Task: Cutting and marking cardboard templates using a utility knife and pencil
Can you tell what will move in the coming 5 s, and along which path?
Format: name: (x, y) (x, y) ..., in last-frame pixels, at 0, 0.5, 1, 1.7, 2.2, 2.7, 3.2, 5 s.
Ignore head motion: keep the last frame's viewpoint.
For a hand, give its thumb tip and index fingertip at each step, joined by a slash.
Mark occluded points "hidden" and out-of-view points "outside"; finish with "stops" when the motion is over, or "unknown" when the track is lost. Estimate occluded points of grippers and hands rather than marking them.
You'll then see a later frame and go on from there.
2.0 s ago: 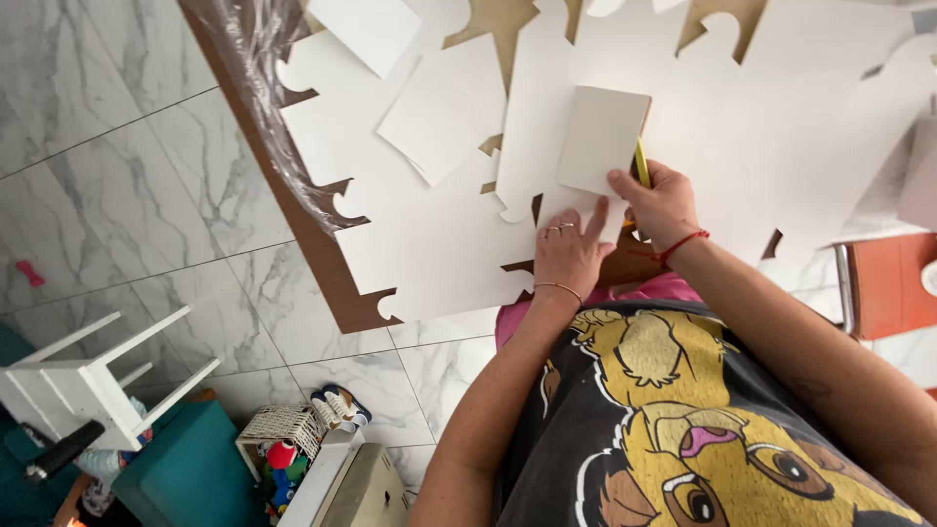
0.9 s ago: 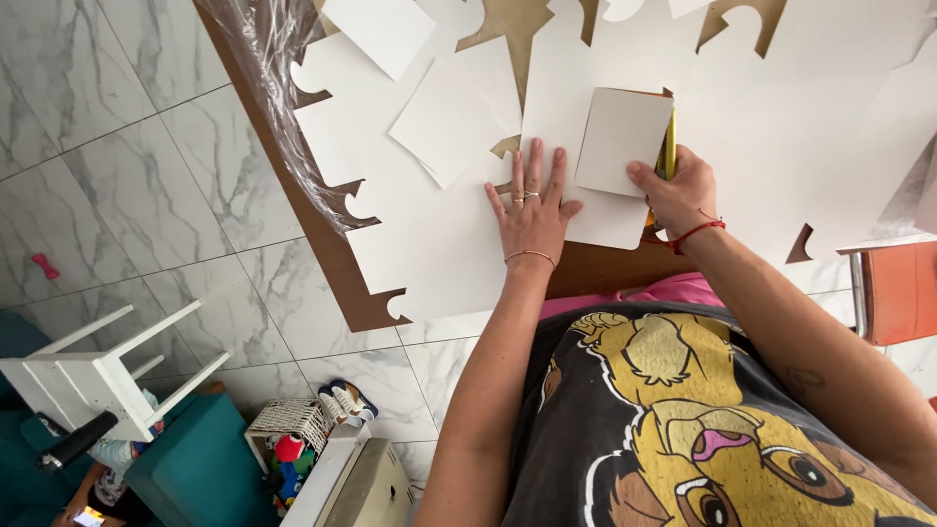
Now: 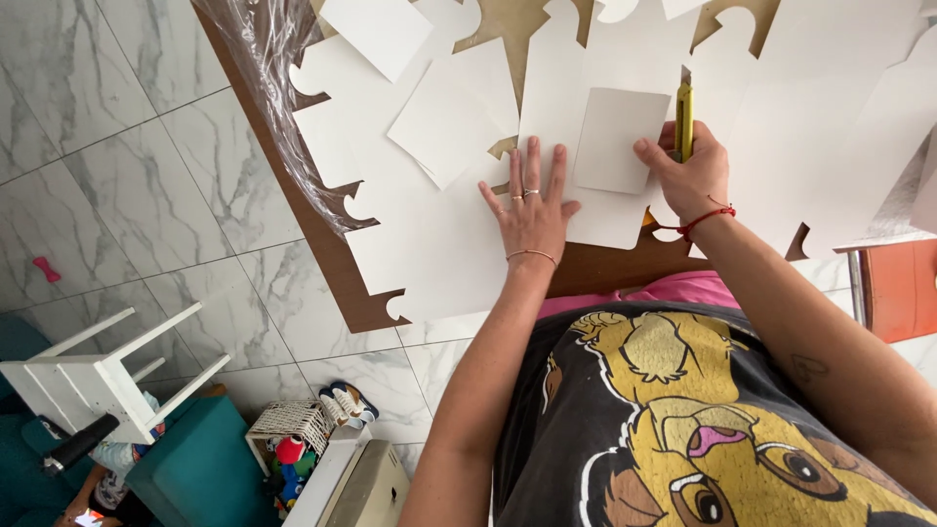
yellow utility knife: (684, 120) (677, 115) (671, 138) (679, 123) (716, 117) (794, 159) (887, 156) hidden
white box template with window: (747, 135) (757, 125) (757, 125) (757, 125) (757, 125) (757, 125) (741, 141) outside
white cardboard rectangle cutout: (619, 141) (619, 141) (624, 145) (622, 143) (647, 135) (443, 196) (419, 190) (419, 190)
left hand: (575, 204)/(561, 149) (572, 139)/(583, 86) (567, 163)/(581, 94) (557, 201)/(580, 109) (565, 181)/(574, 114) (440, 212)/(429, 213) (521, 183)/(500, 163) outside
right hand: (636, 138)/(664, 136) (653, 132)/(664, 151) (643, 160)/(670, 170) (651, 155)/(665, 151) (669, 149)/(683, 151) (767, 182)/(757, 169) (838, 177)/(840, 166) unknown

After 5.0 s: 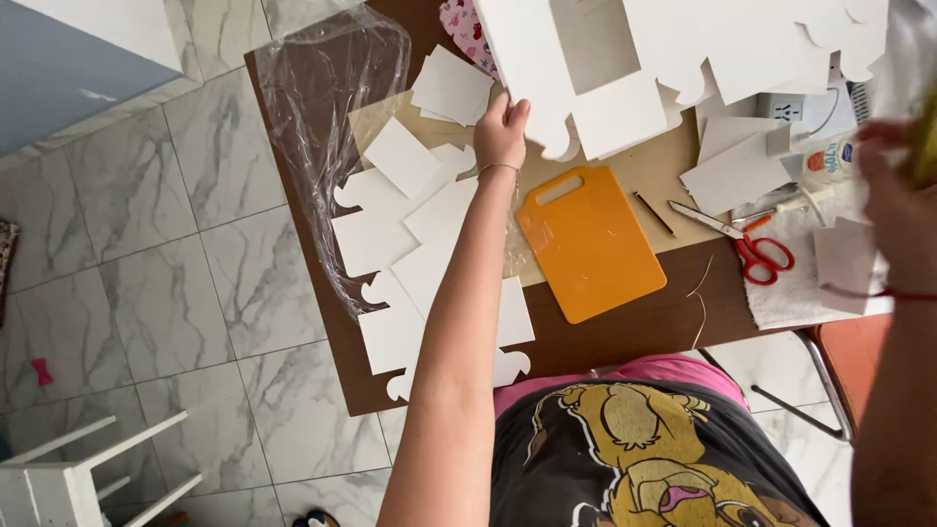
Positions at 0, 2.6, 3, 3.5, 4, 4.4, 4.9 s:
white box template with window: (681, 37) (615, 129) stops
white box template with tabs: (403, 263) (403, 263) (435, 290) (432, 278) (411, 296) (435, 368) (567, 344)
white cardboard rectangle cutout: (420, 274) (420, 274) (420, 274) (420, 274) (420, 265) (455, 184) (455, 184)
larger white cardboard offcut: (442, 217) (442, 217) (442, 217) (442, 217) (438, 218) (469, 169) (469, 169)
left hand: (526, 103)/(512, 99) (318, 245)/(302, 240) (372, 335)/(352, 328) (386, 363)/(364, 353) (325, 337)/(333, 339) (310, 435)/(337, 363) (458, 387)/(469, 346)

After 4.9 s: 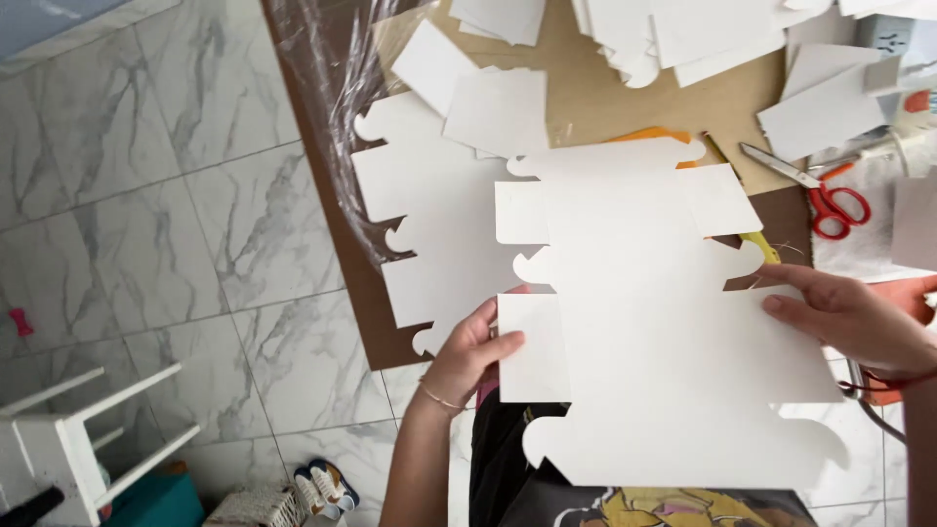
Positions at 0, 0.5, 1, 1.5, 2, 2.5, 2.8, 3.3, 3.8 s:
yellow and black pencil: (716, 149) (720, 142) (724, 136) (727, 130) (701, 175) (669, 232) (645, 246) (674, 223) (696, 201)
white box template with tabs: (644, 293) (661, 257) (656, 261) (643, 257) (649, 251) stops
white cardboard rectangle cutout: (495, 113) (495, 113) (495, 113) (495, 113) (495, 113) (456, 164) (465, 159) stops
small white stencil card: (433, 64) (433, 64) (433, 64) (433, 64) (433, 64) (433, 64) (441, 62) (609, 214) (632, 205)
left hand: (523, 339)/(528, 294) (572, 336)/(561, 327) (576, 343)/(556, 340) (571, 342)/(553, 343) (515, 211)/(511, 194) (469, 184)/(439, 148) (425, 76)/(375, 85) (601, 242)/(575, 235) (593, 284)/(598, 279)
right hand: (768, 304)/(734, 284) (777, 210)/(775, 201) (739, 127)/(745, 132) (707, 157)/(735, 144) (777, 128)/(774, 112) (663, 233)/(658, 225) (640, 246)/(633, 235) (638, 224)/(655, 212) (662, 206)/(676, 199)

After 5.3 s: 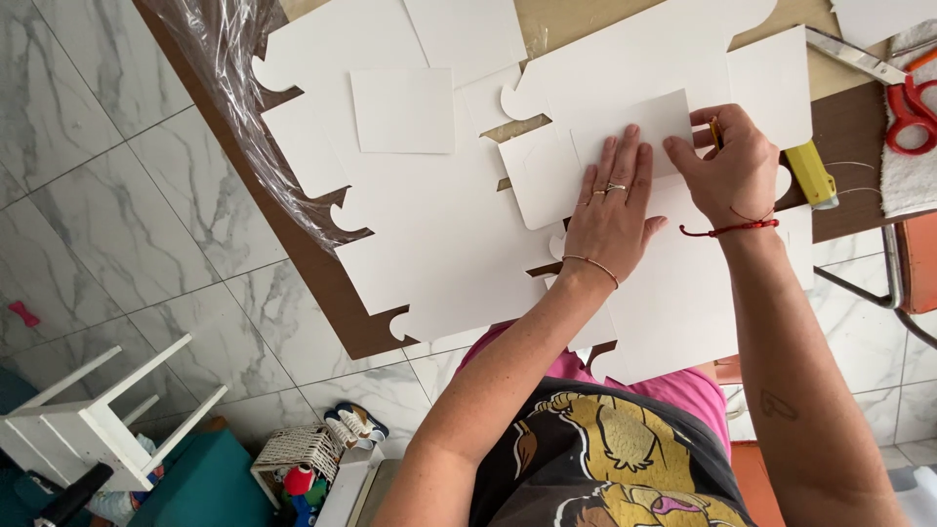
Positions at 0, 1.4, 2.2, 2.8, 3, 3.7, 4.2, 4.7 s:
yellow and black pencil: (716, 133) (720, 119) (625, 114) (617, 116) (619, 115) (736, 83) (643, 212) (640, 203)
left hand: (662, 218)/(646, 148) (661, 197)/(660, 134) (668, 210)/(649, 149) (640, 202)/(646, 156) (632, 202)/(645, 163) (667, 210)/(659, 134) (586, 178)/(639, 144) (590, 183)/(649, 146)
right hand: (670, 140)/(691, 129) (711, 122)/(707, 109) (618, 115)/(614, 116) (613, 118)/(607, 120) (612, 116)/(606, 117) (724, 76)/(726, 76) (630, 215)/(639, 206) (629, 204)/(632, 197)

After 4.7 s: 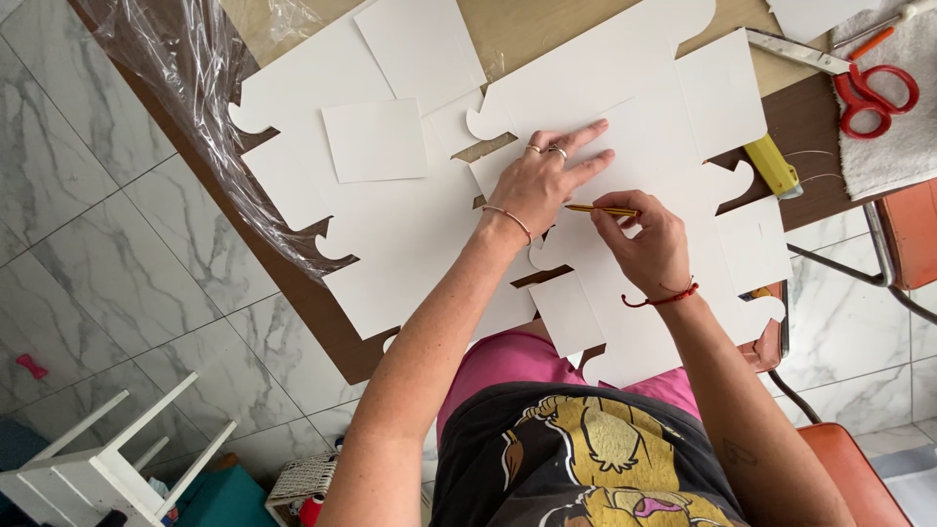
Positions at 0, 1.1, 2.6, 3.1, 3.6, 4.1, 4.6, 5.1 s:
yellow utility knife: (772, 164) (772, 164) (772, 164) (764, 170) (807, 160) (647, 131) stops
yellow and black pencil: (603, 211) (573, 158) (820, 52) (805, 98) stops
white box template with tabs: (644, 183) (644, 183) (644, 183) (644, 183) (624, 198) (633, 192) stops
small white stencil card: (597, 154) (597, 154) (540, 133) (382, 152) (365, 174) stops
left hand: (560, 194)/(610, 155) (619, 207)/(615, 173) (561, 181)/(555, 121) (395, 185)/(308, 127) (605, 215)/(590, 138) (622, 174)/(616, 104) stops
right hand: (596, 212)/(598, 205) (577, 165)/(574, 151) (806, 72)/(817, 78) (748, 192)/(779, 149) (791, 214)/(816, 178) (667, 169)/(675, 118) (666, 171)/(670, 124) (664, 171)/(669, 125)

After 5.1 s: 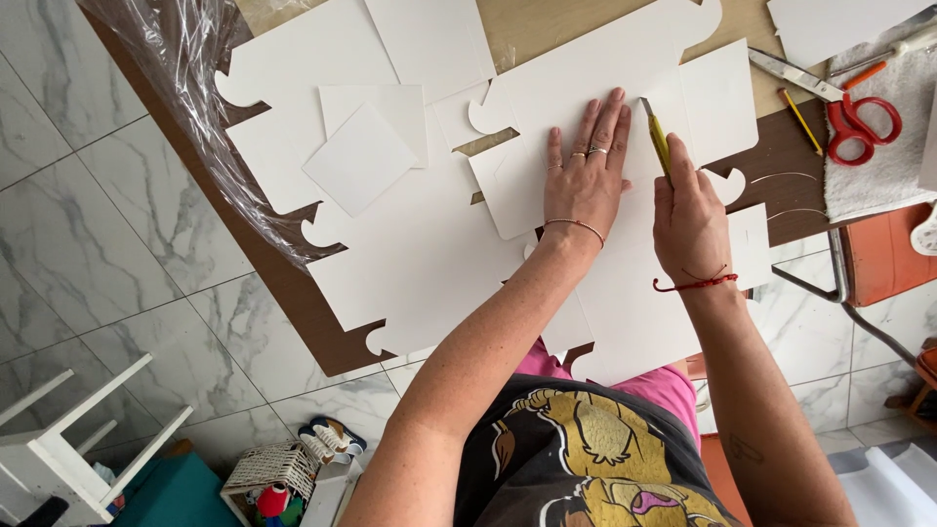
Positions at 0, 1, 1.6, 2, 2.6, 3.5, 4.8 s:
yellow utility knife: (659, 142) (661, 171) (666, 198) (671, 210) (674, 215) (807, 312) (659, 169)
white box template with tabs: (634, 198) (634, 198) (634, 198) (634, 198) (634, 198) (657, 200) (720, 144)
left hand: (623, 184)/(624, 109) (623, 182)/(623, 109) (627, 183)/(624, 109) (627, 183)/(623, 110) (626, 182)/(623, 109) (537, 88)/(517, 75) (612, 212)/(618, 132)
right hand: (665, 182)/(674, 137) (668, 211)/(674, 167) (673, 238)/(678, 197) (676, 250)/(679, 209) (676, 256)/(680, 212) (769, 323)/(762, 312) (662, 210)/(666, 163)

